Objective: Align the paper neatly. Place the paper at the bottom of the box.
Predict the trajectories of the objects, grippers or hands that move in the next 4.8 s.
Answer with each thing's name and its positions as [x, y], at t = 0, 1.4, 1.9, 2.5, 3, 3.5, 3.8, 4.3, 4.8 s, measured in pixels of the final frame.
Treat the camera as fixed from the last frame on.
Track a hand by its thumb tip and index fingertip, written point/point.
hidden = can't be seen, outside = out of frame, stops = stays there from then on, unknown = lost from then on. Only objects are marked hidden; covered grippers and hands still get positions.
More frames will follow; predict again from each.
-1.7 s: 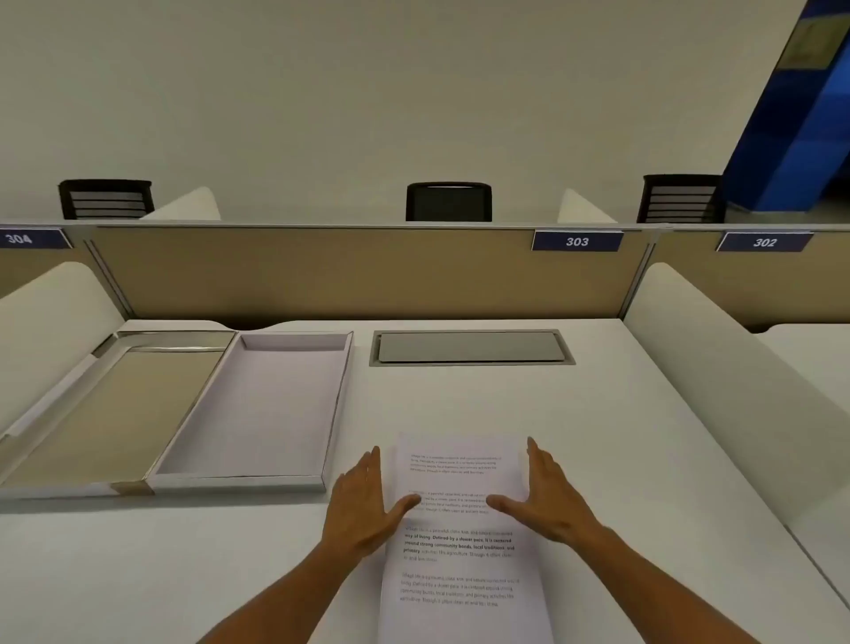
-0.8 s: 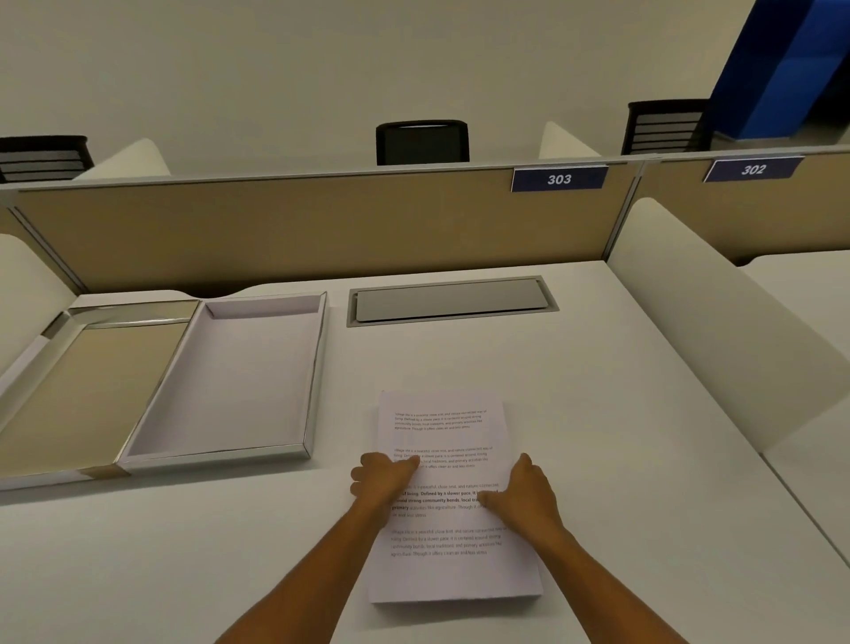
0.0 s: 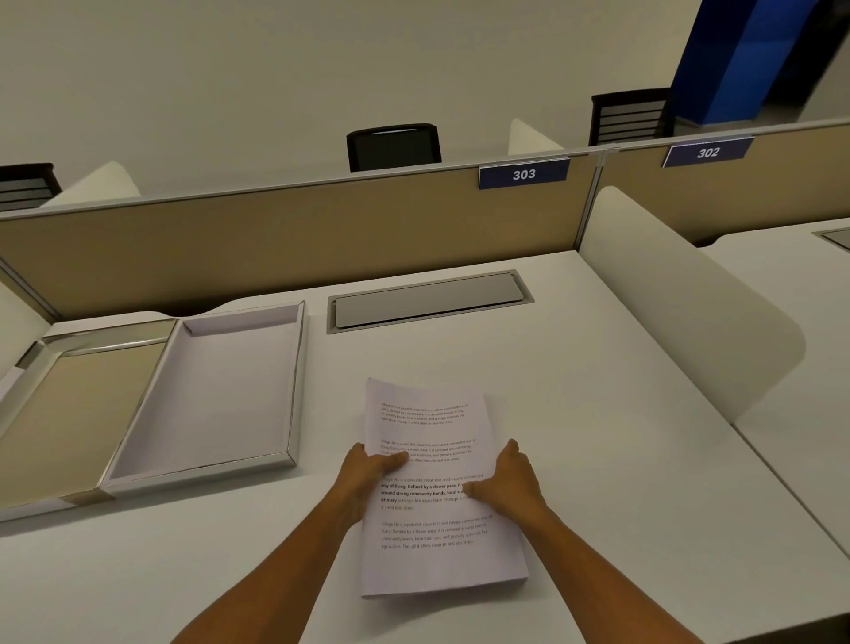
stack of printed paper: [436, 481] [431, 443] [426, 455] [428, 453] [425, 445] [427, 443] [415, 440] [382, 439] [307, 398]
left hand: [408, 462]/[398, 453] [395, 440]/[368, 413] [382, 460]/[366, 434] [375, 461]/[350, 430] [370, 465]/[354, 434] [367, 475]/[359, 450] [357, 466]/[350, 449] [329, 447]/[325, 441] [255, 400]/[252, 406]
right hand: [459, 487]/[501, 451] [471, 437]/[483, 406] [474, 464]/[482, 429] [488, 457]/[489, 420] [486, 452]/[484, 425] [487, 468]/[480, 445] [475, 452]/[468, 442] [436, 428]/[435, 427] [359, 378]/[359, 388]

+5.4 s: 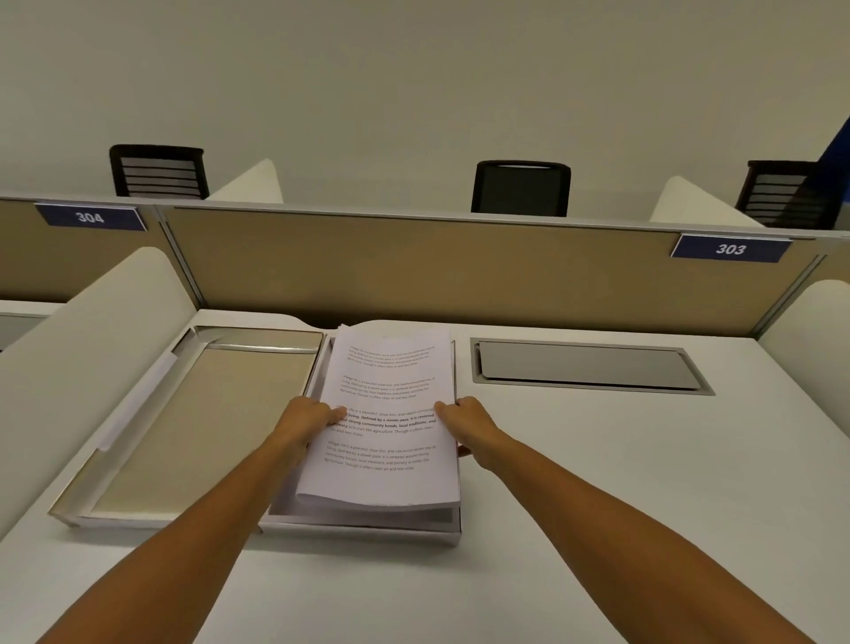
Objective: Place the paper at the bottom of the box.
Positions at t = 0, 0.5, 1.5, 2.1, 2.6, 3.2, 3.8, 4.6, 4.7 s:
stack of printed paper: [386, 413] [378, 420] [373, 427] [378, 427] stops
left hand: [344, 415]/[337, 419] [340, 419]/[333, 420] [329, 415]/[320, 433] [362, 440]/[339, 396] [350, 513]/[352, 425] [352, 503]/[355, 428] [353, 503]/[350, 426] [194, 468]/[132, 462] [180, 492]/[92, 501]
right hand: [435, 404]/[436, 412] [423, 413]/[425, 420] [388, 428]/[436, 409] [394, 409]/[431, 374] [385, 372]/[399, 355] [367, 367]/[385, 352] [367, 373]/[385, 355] [379, 370]/[388, 345] [376, 373]/[384, 348]

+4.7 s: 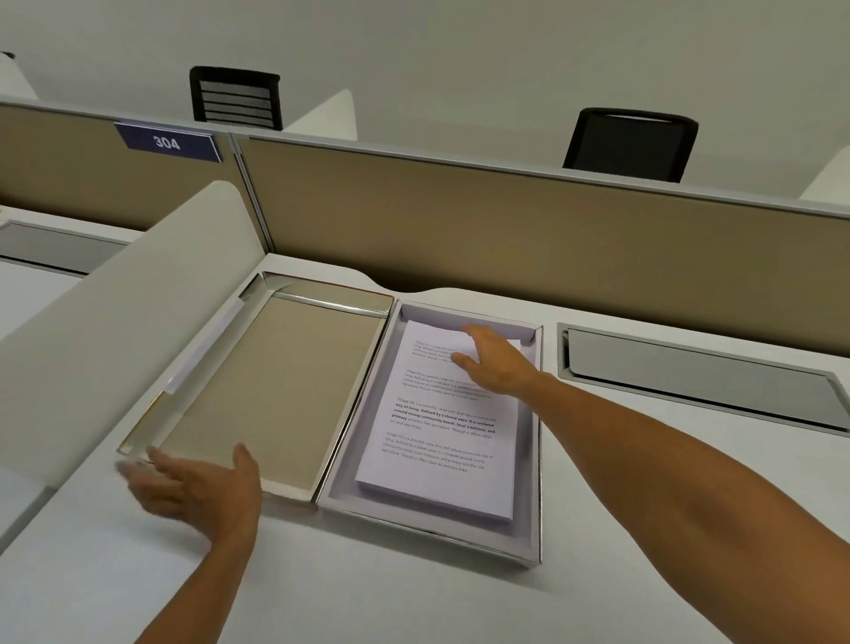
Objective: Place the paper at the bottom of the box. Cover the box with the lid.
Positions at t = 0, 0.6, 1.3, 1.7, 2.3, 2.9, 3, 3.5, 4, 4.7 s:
gold-edged box lid: [272, 385] [260, 389] [251, 359] [311, 355] [389, 360] [415, 380] [418, 383] [440, 405] [448, 416] [448, 422]
left hand: [241, 452]/[158, 452] [223, 476]/[184, 463] [260, 442]/[179, 427] [311, 446]/[244, 417] [381, 499]/[335, 441] [325, 423]/[331, 445] [329, 429]/[337, 439] [348, 433]/[342, 435] [357, 437]/[342, 429] [433, 406]/[409, 357]
right hand: [453, 355]/[463, 327] [453, 367]/[462, 337] [441, 345]/[450, 307] [373, 313]/[389, 293] [426, 320]/[420, 313] [504, 385]/[496, 376] [516, 395]/[506, 386] [547, 419]/[529, 442] [536, 442]/[541, 448] [475, 407]/[505, 371]

